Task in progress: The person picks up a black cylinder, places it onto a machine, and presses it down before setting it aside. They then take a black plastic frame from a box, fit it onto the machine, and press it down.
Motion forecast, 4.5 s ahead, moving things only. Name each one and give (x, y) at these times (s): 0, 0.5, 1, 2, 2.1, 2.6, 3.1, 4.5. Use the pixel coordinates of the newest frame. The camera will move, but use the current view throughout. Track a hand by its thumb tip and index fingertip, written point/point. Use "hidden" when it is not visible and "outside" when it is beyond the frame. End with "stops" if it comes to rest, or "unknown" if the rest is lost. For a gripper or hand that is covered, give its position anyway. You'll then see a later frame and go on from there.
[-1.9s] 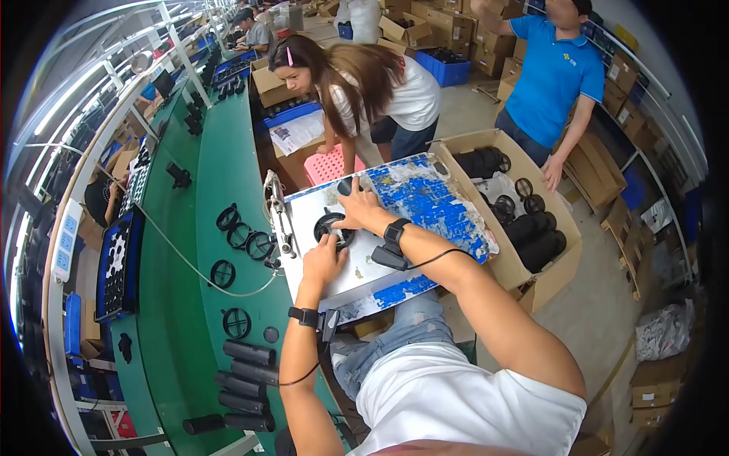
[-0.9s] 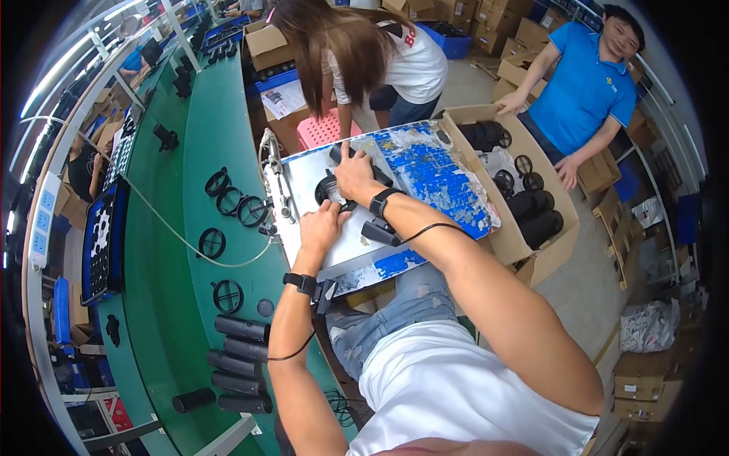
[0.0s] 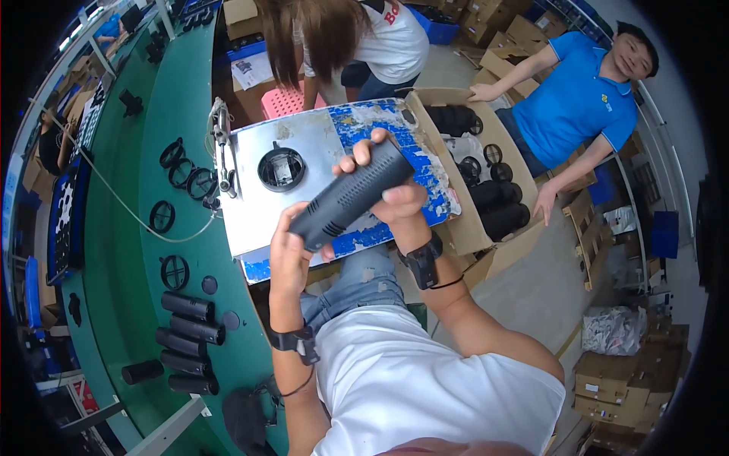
black perforated cylinder: (351, 194) (365, 202) (314, 144) (308, 153) (307, 155) (305, 160) (309, 161) (132, 270)
left hand: (308, 234)/(305, 202) (314, 238)/(287, 200) (294, 227)/(296, 220) (280, 235)/(284, 231) (275, 237)/(279, 231) (207, 188)/(208, 182) (211, 184)/(208, 188) (110, 261)/(111, 272)
right hand: (392, 199)/(378, 137) (390, 201)/(374, 147) (274, 148)/(275, 123) (270, 162)/(275, 141) (269, 158)/(277, 139) (272, 165)/(278, 142) (270, 167)/(278, 140) (390, 242)/(387, 235)

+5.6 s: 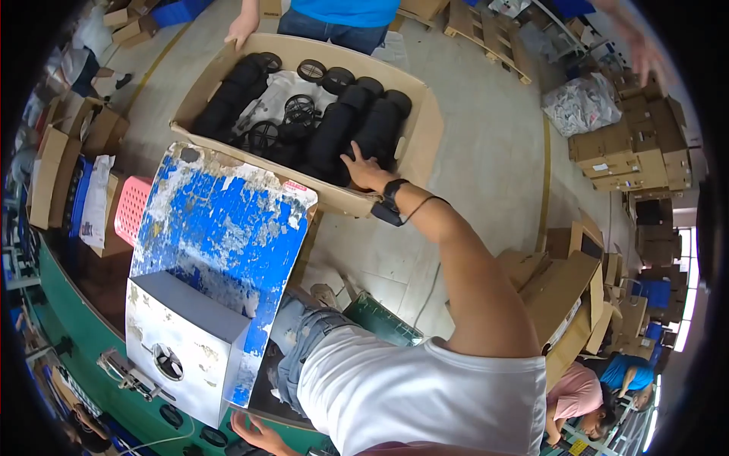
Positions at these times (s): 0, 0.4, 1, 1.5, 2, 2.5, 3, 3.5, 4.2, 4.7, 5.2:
black plastic ring frame: hidden hidden hidden (318, 140) (215, 253) (219, 238) (218, 263) (201, 385) (217, 405) (215, 395) (171, 362)
bunch of black ring frames: hidden hidden hidden (327, 124) (212, 249) (182, 242) stops
left hand: (251, 422)/(239, 420) (253, 407)/(242, 405) (264, 402)/(258, 399) (266, 407)/(261, 404) (269, 397)/(264, 392) (266, 385)/(263, 382) (274, 391)/(274, 385) (202, 403)/(208, 386) (202, 415)/(210, 401) (220, 392)/(205, 392) (178, 364)/(162, 364)
right hand: (352, 176)/(338, 158) (345, 167)/(337, 158) (348, 170)/(336, 154) (319, 160)/(308, 134) (217, 251)/(209, 230) (223, 229)/(231, 225) (241, 259)/(244, 257) (223, 386)/(218, 380) (216, 407)/(201, 392) (220, 394)/(204, 384) (181, 361)/(161, 349)

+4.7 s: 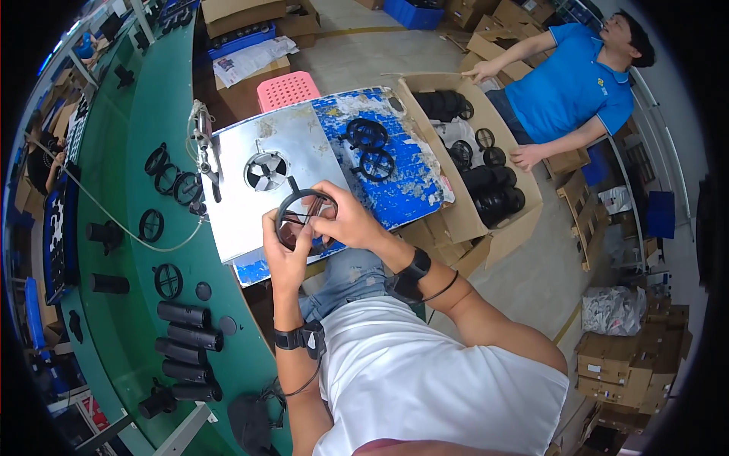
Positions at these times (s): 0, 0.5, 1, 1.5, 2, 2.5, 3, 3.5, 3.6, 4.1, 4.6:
black perforated cylinder: (109, 284) (109, 284) (109, 284) (109, 284) (109, 284) (109, 284) (109, 284) (109, 284) (109, 284) (109, 284) (89, 271)
black plastic ring frame: (306, 220) (268, 174) (266, 168) (262, 168) (252, 177) (266, 173) (262, 170) (275, 161) (273, 160) (264, 170) (264, 170)
left hand: (306, 225)/(288, 213) (267, 182)/(254, 166) (248, 170)/(243, 155) (246, 180)/(239, 161) (187, 185)/(182, 192) (184, 168)/(183, 174) (271, 191)/(263, 177) (286, 188)/(274, 183) (289, 185)/(275, 182) (235, 236)/(228, 225) (90, 211)/(71, 219)
right hand: (312, 224)/(306, 204) (277, 182)/(272, 159) (268, 183)/(274, 144) (269, 198)/(269, 142) (270, 200)/(273, 144) (276, 199)/(277, 144) (272, 161)/(274, 148) (282, 152)/(278, 140) (284, 148)/(278, 136) (312, 173)/(312, 162) (322, 197)/(322, 191)

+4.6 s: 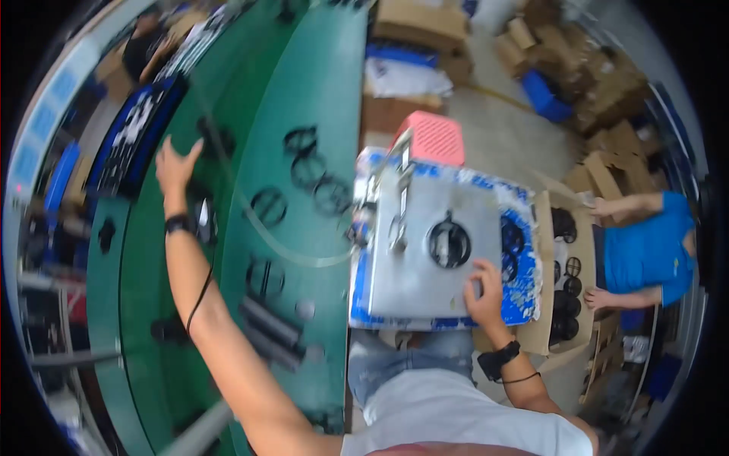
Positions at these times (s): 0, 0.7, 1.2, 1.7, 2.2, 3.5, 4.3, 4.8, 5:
black perforated cylinder: (213, 245) (199, 228) (471, 328) (480, 307) (492, 318) (455, 222) (459, 224) (331, 332) (156, 330)
black plastic ring frame: (449, 244) (449, 244) (449, 244) (449, 244) (449, 244) (449, 244) (449, 244) (340, 312) (183, 320)
left hand: (199, 149)/(167, 141) (172, 212)/(171, 201) (454, 337)/(446, 303) (452, 338)/(434, 305) (462, 347)/(453, 311) (407, 288)/(408, 284) (327, 211)/(322, 199) (361, 359)/(314, 327) (166, 314)/(150, 318)
right hand: (470, 285)/(473, 280) (465, 278)/(469, 273) (488, 333)/(455, 302) (521, 318)/(515, 279) (527, 345)/(543, 304) (441, 218)/(467, 208) (460, 223)/(484, 207) (396, 380)/(390, 320) (411, 354)/(403, 333)

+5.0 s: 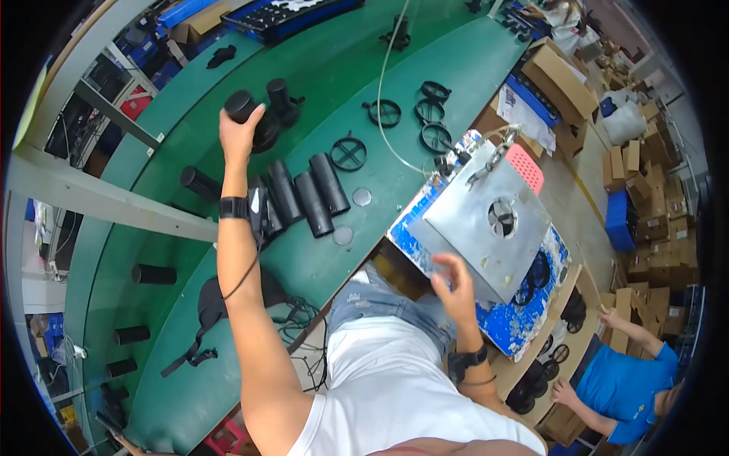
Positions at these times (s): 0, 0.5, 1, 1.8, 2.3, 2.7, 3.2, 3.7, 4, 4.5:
black perforated cylinder: (245, 113) (270, 129) stops
black plastic ring frame: (262, 135) (281, 133) stops
black plastic ring frame: (523, 292) (523, 292) (523, 292) (493, 301) (502, 298) (464, 257) (467, 254) (487, 219) (486, 210) (492, 210)
left hand: (265, 110)/(243, 107) (214, 110)/(197, 116) (210, 149)/(204, 139) (399, 226)/(403, 219) (504, 311)/(516, 284) (482, 251)/(484, 231) (480, 247)/(481, 237) (491, 226)/(499, 209) (492, 215)/(495, 196) (495, 211)/(506, 193)
right hand: (432, 279)/(437, 258) (432, 300)/(438, 283) (471, 317)/(472, 304) (504, 311)/(511, 314) (510, 320)/(527, 322) (497, 304)/(525, 288) (482, 265)/(490, 255) (497, 234)/(509, 221) (505, 221)/(513, 204) (506, 219)/(517, 202)

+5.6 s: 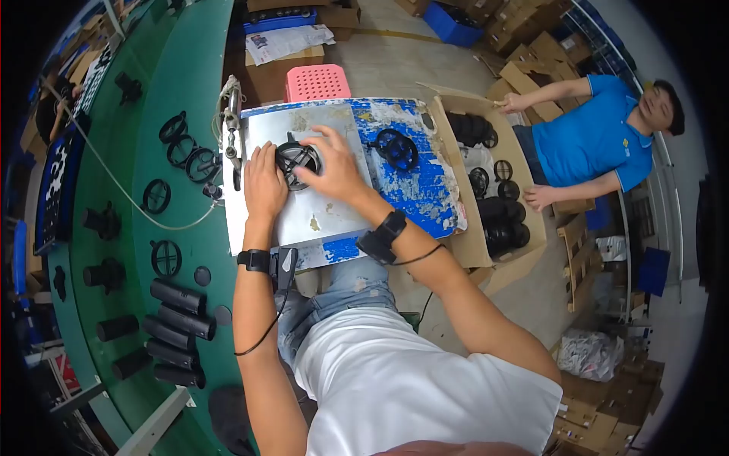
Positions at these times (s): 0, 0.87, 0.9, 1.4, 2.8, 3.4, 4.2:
black plastic ring frame: (297, 164) (297, 165) (298, 164) (296, 162) (291, 163) (298, 164) (312, 161)
left hand: (273, 166)/(271, 145) (277, 168)/(273, 146) (277, 168)/(274, 146) (272, 164)/(273, 147) (298, 188)/(292, 175) (308, 192)/(293, 188) (109, 277)/(99, 269)
right hand: (295, 176)/(303, 139) (300, 191)/(308, 140) (298, 192)/(307, 140) (295, 188)/(310, 137) (299, 169)/(300, 145) (310, 156)/(306, 146) (344, 157)/(348, 159)

